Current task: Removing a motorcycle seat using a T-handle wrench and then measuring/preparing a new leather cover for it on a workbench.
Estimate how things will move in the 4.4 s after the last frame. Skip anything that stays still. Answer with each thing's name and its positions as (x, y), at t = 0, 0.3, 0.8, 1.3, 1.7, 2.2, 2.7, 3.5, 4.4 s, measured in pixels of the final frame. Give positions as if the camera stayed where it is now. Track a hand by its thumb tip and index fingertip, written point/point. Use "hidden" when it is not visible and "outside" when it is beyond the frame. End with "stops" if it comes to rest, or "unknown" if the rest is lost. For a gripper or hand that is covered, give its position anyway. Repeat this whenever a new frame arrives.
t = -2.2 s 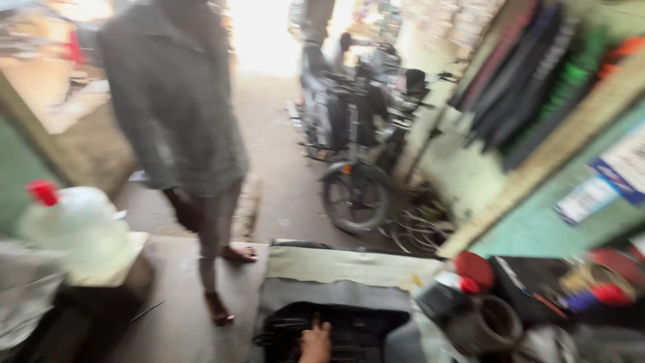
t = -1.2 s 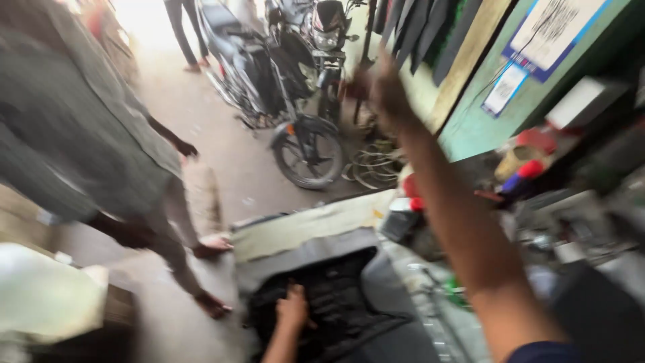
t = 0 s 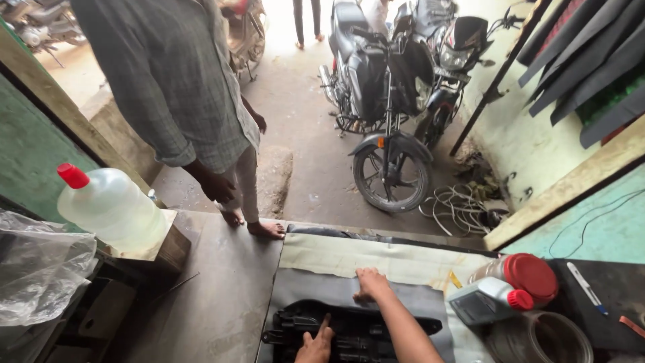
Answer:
large black motorcycle seat: (343, 338) (343, 338) (343, 338) outside outside (354, 356) (324, 354) outside outside
grey leather sheet: (348, 292) (353, 301) outside outside outside outside outside outside outside
left hand: (328, 339)/(330, 323) outside/(331, 327) outside/(330, 324) (342, 303)/(341, 300) (332, 299)/(338, 300) (321, 300)/(328, 284) (291, 296)/(295, 287) (261, 332)/(267, 318) outside
right hand: (353, 296)/(357, 271) (352, 294)/(353, 286) (355, 310)/(352, 302) (360, 320)/(353, 304) outside outside outside outside outside

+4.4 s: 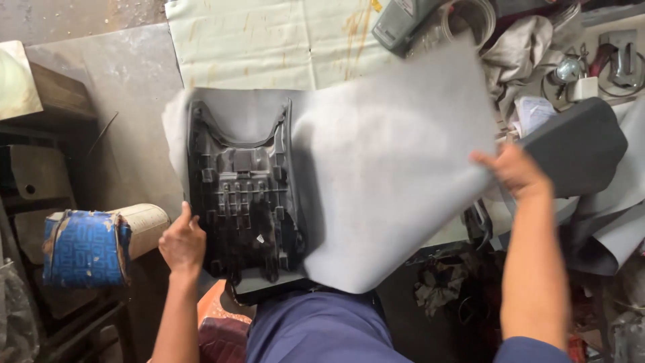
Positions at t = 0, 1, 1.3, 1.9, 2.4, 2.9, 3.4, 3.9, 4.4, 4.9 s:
large black motorcycle seat: (242, 190) (256, 204) (276, 197) (332, 182) (338, 184) (336, 177) (333, 169) (334, 176) (332, 175) (324, 160)
grey leather sheet: (353, 176) (336, 182) (339, 182) (384, 175) (385, 178) (386, 180) (380, 177) (381, 180) (379, 180) (374, 169)
thin marking pen: hidden hidden (457, 189) (457, 189) (450, 185) (443, 210) (452, 208) (459, 203) (457, 204) (430, 171)
left hand: (196, 218)/(188, 204) (230, 223)/(210, 194) (276, 227)/(230, 185) (336, 220)/(321, 176) (340, 216)/(331, 173) (336, 219)/(324, 175) (329, 216)/(315, 172) (328, 227)/(317, 170) (328, 229)/(311, 176) (325, 213)/(307, 172)
right hand: (470, 158)/(477, 141) (306, 207)/(306, 210) (298, 214)/(301, 217) (317, 209)/(320, 214) (453, 196)/(452, 195) (435, 215)/(436, 212) (450, 207)/(446, 218) (456, 208)/(451, 207) (452, 206)/(446, 221) (414, 184)/(404, 178)

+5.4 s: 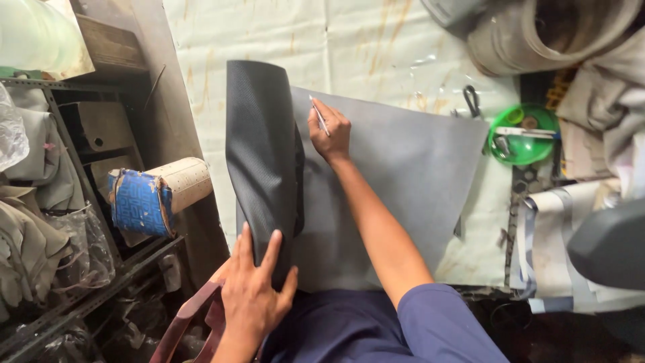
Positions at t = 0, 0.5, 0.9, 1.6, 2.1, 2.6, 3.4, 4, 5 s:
large black motorcycle seat: (294, 187) (287, 181) (292, 180) (293, 204) (305, 244) (294, 282) (284, 292) (273, 287) (226, 244)
grey leather sheet: (373, 187) (366, 172) (364, 177) (366, 198) (371, 223) (355, 241) (352, 249) (352, 242) (333, 227)
thin marking pen: (321, 118) (303, 103) (313, 137) (317, 206) (318, 264) (303, 315) (302, 307) (302, 300) (320, 322)
left hand: (293, 270)/(276, 231) (295, 269)/(279, 232) (295, 267)/(280, 230) (301, 270)/(287, 230) (308, 270)/(293, 231) (299, 264)/(282, 226) (295, 259)/(278, 224) (285, 262)/(266, 226) (208, 248)/(177, 196)
right hand: (313, 111)/(314, 100) (306, 109)/(307, 98) (313, 134)/(315, 124) (317, 178)/(320, 169) (312, 214)/(317, 205) (301, 249)/(306, 240) (255, 297)/(260, 289) (308, 232)/(314, 220) (337, 281)/(343, 271)

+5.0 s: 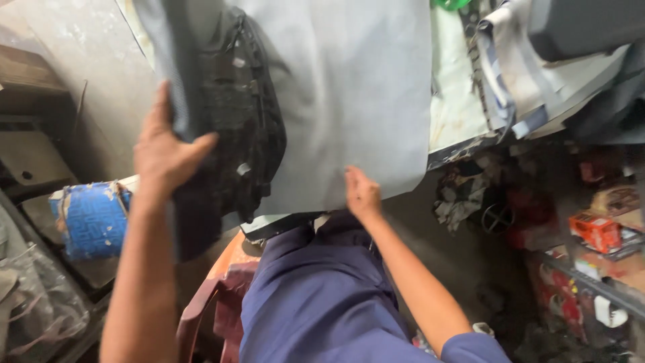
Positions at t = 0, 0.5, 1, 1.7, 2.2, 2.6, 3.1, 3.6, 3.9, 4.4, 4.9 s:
large black motorcycle seat: (230, 116) (186, 132) (204, 97) (195, 48) (217, 93) stops
grey leather sheet: (328, 106) (291, 105) (311, 91) (313, 88) (325, 79) (322, 78) (305, 75) (308, 74) (309, 77) (308, 77) (313, 79)
small black pillion seat with pink cloth underneath: (584, 25) (584, 25) (584, 25) (584, 25) outside (495, 35) (392, 93) (383, 122) (377, 130) stops
thin marking pen: (350, 173) (395, 168) (434, 163) (445, 162) (567, 40) hidden hidden hidden hidden (443, 66) (430, 161)
left hand: (210, 140)/(160, 81) (135, 156)/(126, 141) (126, 98)/(88, 69) (149, 48)/(136, 45) (311, 189)/(300, 176) (317, 185)/(298, 189) (357, 195)/(355, 205) (369, 204)/(368, 205) (383, 211)/(385, 211) (385, 215)/(388, 217) (389, 214)/(390, 217)
right hand: (347, 175)/(349, 168) (399, 151)/(434, 141) (422, 157)/(432, 159) (449, 154)/(447, 156) (574, 28)/outside unknown

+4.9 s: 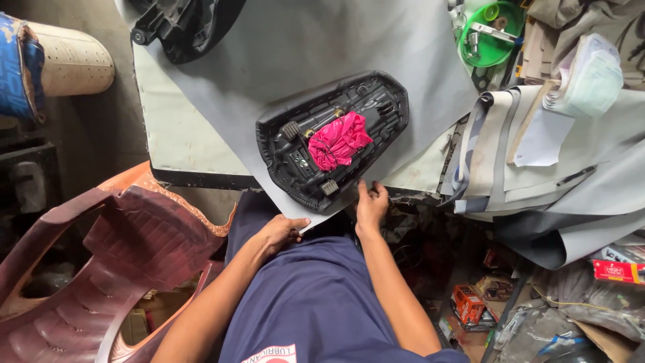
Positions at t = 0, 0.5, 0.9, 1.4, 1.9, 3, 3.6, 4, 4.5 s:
large black motorcycle seat: (186, 22) (186, 22) (186, 22) (186, 22) (186, 22) outside (324, 21) outside outside
grey leather sheet: (297, 50) (297, 43) (291, 20) outside (296, 6) outside stops
small black pillion seat with pink cloth underneath: (335, 139) (335, 139) (336, 138) (328, 127) (320, 134) outside outside stops
thin marking pen: (372, 193) (361, 199) (364, 211) (355, 197) (356, 209) hidden (378, 132) hidden hidden
left hand: (309, 221)/(308, 224) (284, 184)/(260, 175) (268, 114)/(264, 100) (263, 107)/(263, 94) (271, 123)/(270, 101) (232, 16)/outside (291, 111)/(285, 81) (548, 186)/(565, 163) (376, 61)/(365, 50)
right hand: (363, 182)/(375, 181) (348, 195)/(357, 191) (344, 195)/(354, 198) (335, 181)/(343, 185) (350, 205)/(354, 200) (590, 184)/(571, 176) (369, 125)/(378, 108) (537, 191)/(517, 161) outside

